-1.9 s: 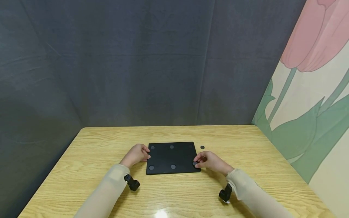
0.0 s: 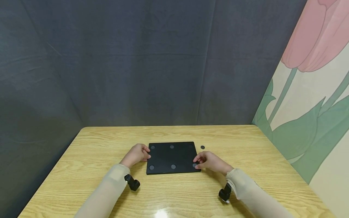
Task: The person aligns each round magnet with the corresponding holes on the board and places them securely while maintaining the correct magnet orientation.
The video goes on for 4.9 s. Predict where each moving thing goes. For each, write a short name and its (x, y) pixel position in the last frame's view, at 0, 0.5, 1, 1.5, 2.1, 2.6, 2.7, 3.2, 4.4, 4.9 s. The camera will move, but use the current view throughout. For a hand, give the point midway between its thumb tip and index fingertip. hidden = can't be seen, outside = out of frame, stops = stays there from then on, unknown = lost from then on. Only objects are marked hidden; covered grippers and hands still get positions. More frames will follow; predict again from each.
right hand: (198, 165) (200, 154) (204, 142) (206, 141) (205, 145) (206, 147) stops

